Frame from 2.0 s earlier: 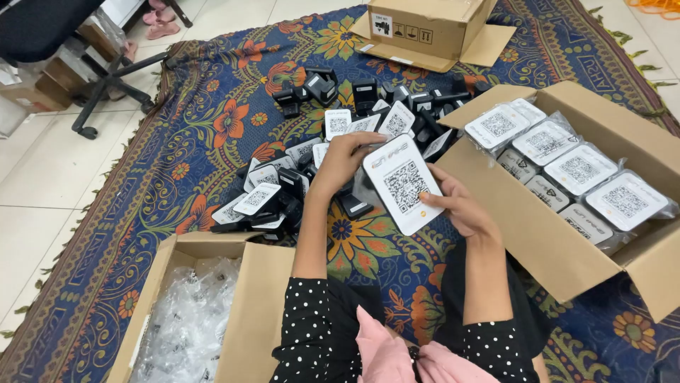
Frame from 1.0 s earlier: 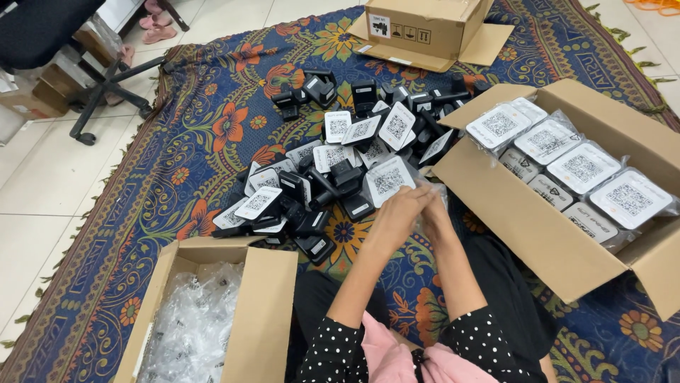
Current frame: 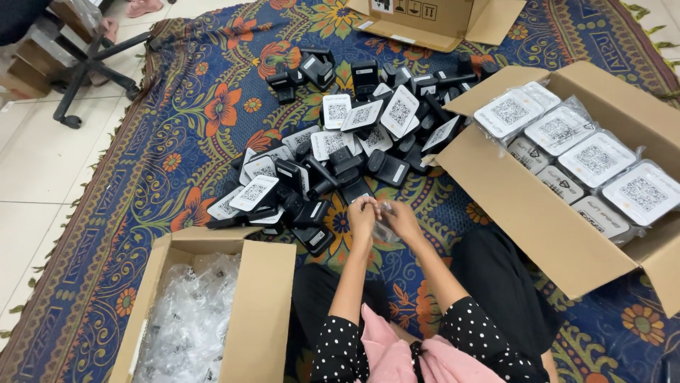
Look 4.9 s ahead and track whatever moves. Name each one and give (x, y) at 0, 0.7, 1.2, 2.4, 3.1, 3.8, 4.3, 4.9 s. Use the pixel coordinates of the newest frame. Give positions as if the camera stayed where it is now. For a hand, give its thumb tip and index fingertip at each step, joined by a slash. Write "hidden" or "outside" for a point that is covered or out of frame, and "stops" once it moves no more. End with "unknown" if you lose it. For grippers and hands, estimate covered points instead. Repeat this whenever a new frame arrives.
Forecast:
black stand with white QR code face: (385, 229) (379, 217) (484, 160) (550, 96) hidden hidden hidden (532, 145)
clear plastic bag: (385, 226) (379, 217) (484, 167) (549, 98) hidden hidden hidden (532, 147)
clear plastic bag: hidden hidden hidden hidden hidden (219, 276) (219, 227) (350, 199)
left hand: (369, 201)/(376, 202) (370, 219)/(359, 207) (447, 138)/(434, 133) (511, 152)/(514, 127) (222, 247)/(211, 241) (231, 276)/(232, 275) (219, 211)/(218, 214) (327, 204)/(333, 204)
right hand: (383, 211)/(378, 207) (390, 207)/(395, 205) (456, 158)/(455, 153) (533, 131)/(536, 114) (246, 253)/(236, 241) (233, 274)/(239, 265) (280, 241)/(279, 223) (375, 211)/(378, 206)

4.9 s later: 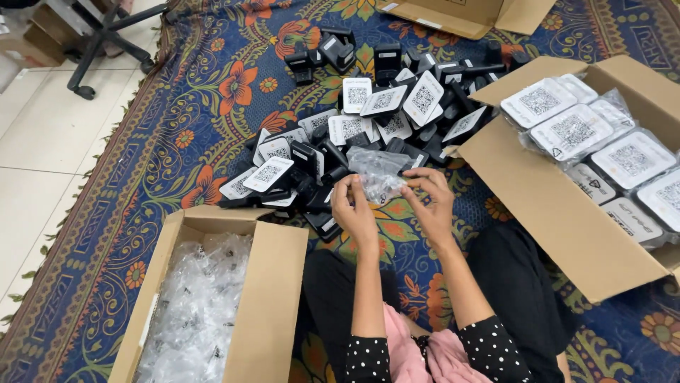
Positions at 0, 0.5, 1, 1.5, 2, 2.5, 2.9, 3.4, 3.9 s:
clear plastic bag: (378, 174) (409, 206) (367, 185) (357, 192) (368, 191) (403, 205) (408, 215) (408, 203) (414, 206)
left hand: (354, 177)/(360, 179) (375, 178)/(365, 159) (334, 187)/(344, 178) (315, 197)/(322, 188) (324, 188)/(343, 186) (359, 188)/(380, 194) (373, 192)/(382, 200) (359, 201)/(374, 186) (382, 194)/(387, 200)
right hand: (402, 189)/(406, 184) (445, 169)/(445, 177) (455, 166)/(444, 169) (420, 181)/(423, 192) (402, 204)/(392, 194) (395, 220)/(381, 186) (404, 208)/(397, 191) (398, 207)/(390, 187) (391, 227)/(421, 158)

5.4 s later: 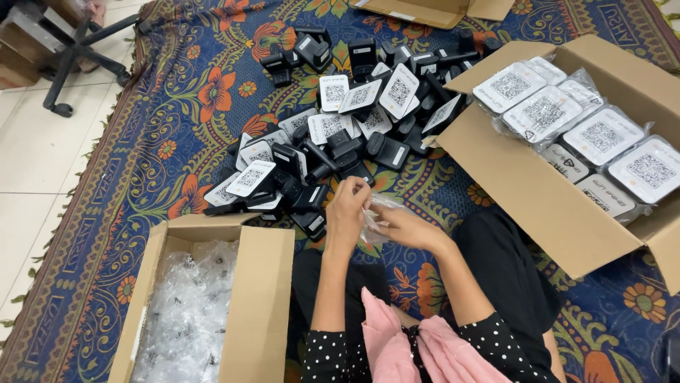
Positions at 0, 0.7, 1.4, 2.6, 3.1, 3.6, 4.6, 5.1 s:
black stand with white QR code face: (356, 172) (356, 172) (347, 174) (415, 161) (390, 201) (393, 202) (372, 197) (373, 209)
clear plastic bag: (377, 218) (330, 188) (322, 189) (351, 206) (343, 204) (354, 207) (394, 197) (371, 206)
left hand: (361, 202)/(366, 197) (304, 199)/(298, 178) (302, 208)/(299, 188) (325, 202)/(336, 173) (339, 185)/(366, 158) (344, 198)/(369, 159) (388, 230)/(415, 195) (368, 213)/(350, 192)
right hand: (374, 228)/(372, 215) (392, 177)/(392, 172) (356, 183)/(360, 166) (433, 175)/(424, 168) (414, 204)/(406, 184) (417, 203)/(409, 186) (396, 198)/(392, 194) (372, 226)/(390, 178)

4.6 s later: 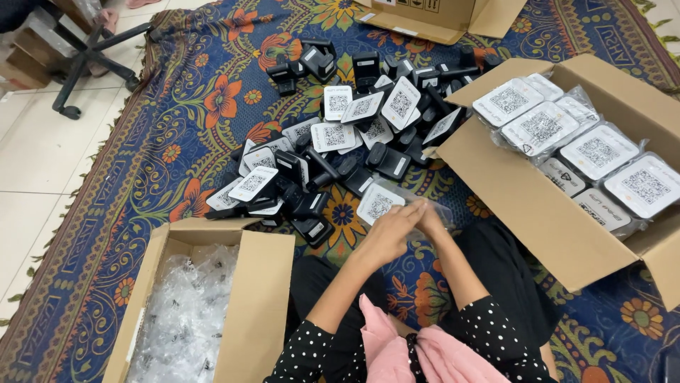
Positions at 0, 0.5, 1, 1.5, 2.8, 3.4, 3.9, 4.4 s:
black stand with white QR code face: (380, 205) (381, 217) (374, 239) (369, 236) (548, 155) (588, 133) (579, 142) (568, 135)
clear plastic bag: (402, 206) (379, 214) (376, 234) (369, 235) (544, 157) (587, 134) (578, 143) (567, 137)
left hand: (396, 238)/(422, 205) (374, 223)/(357, 202) (372, 222)/(373, 205) (369, 233)/(364, 210) (524, 132)/(511, 131) (557, 167)/(566, 134) (543, 177)/(554, 143) (406, 174)/(403, 145)
right hand: (402, 209)/(398, 206) (379, 235)/(397, 189) (376, 217)/(370, 211) (374, 216)/(372, 203) (559, 144)/(566, 127) (590, 147)/(599, 130) (570, 148)/(575, 131) (454, 138)/(463, 119)

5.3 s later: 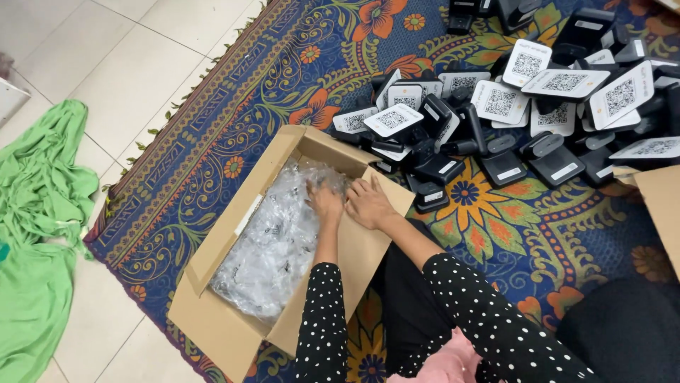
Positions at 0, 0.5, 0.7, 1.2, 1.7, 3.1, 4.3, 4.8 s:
clear plastic bag: hidden hidden (323, 178) (324, 157) (463, 177) (593, 244) (553, 236) (512, 213)
left hand: (338, 193)/(325, 180) (322, 188)/(308, 181) (325, 190)/(317, 179) (334, 186)/(322, 164) (441, 201)/(450, 180) (626, 309)/(630, 299) (492, 158)/(491, 157) (471, 162)/(443, 145)
right hand: (347, 206)/(350, 194) (342, 203)/(349, 190) (341, 205)/(349, 191) (347, 208)/(350, 190) (504, 203)/(496, 196) (586, 224)/(562, 206) (666, 261)/(572, 204) (552, 242)/(572, 201)

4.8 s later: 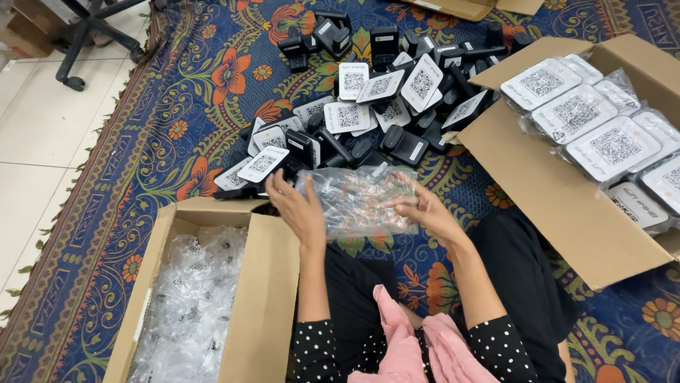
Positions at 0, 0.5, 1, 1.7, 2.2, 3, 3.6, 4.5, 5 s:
clear plastic bag: (358, 200) (383, 202) (384, 211) (304, 203) (350, 202) (376, 169) (365, 198) (360, 198) (386, 201)
black stand with white QR code face: (324, 187) (324, 187) (324, 187) (325, 175) (376, 226) (458, 170) (434, 177) (396, 206) (377, 192)
left hand: (307, 174)/(279, 170) (404, 194)/(374, 180) (355, 210)/(355, 193) (281, 217)/(269, 200) (323, 210)/(313, 190) (341, 207)/(324, 180) (337, 206)/(336, 178) (393, 213)/(398, 182) (403, 213)/(401, 186)
right hand: (397, 209)/(399, 172) (403, 217)/(399, 175) (406, 187)/(406, 173) (336, 194)/(327, 183) (387, 235)/(398, 222) (486, 171)/(471, 171) (466, 178)/(449, 178) (417, 202)/(418, 192) (408, 209)/(406, 193)

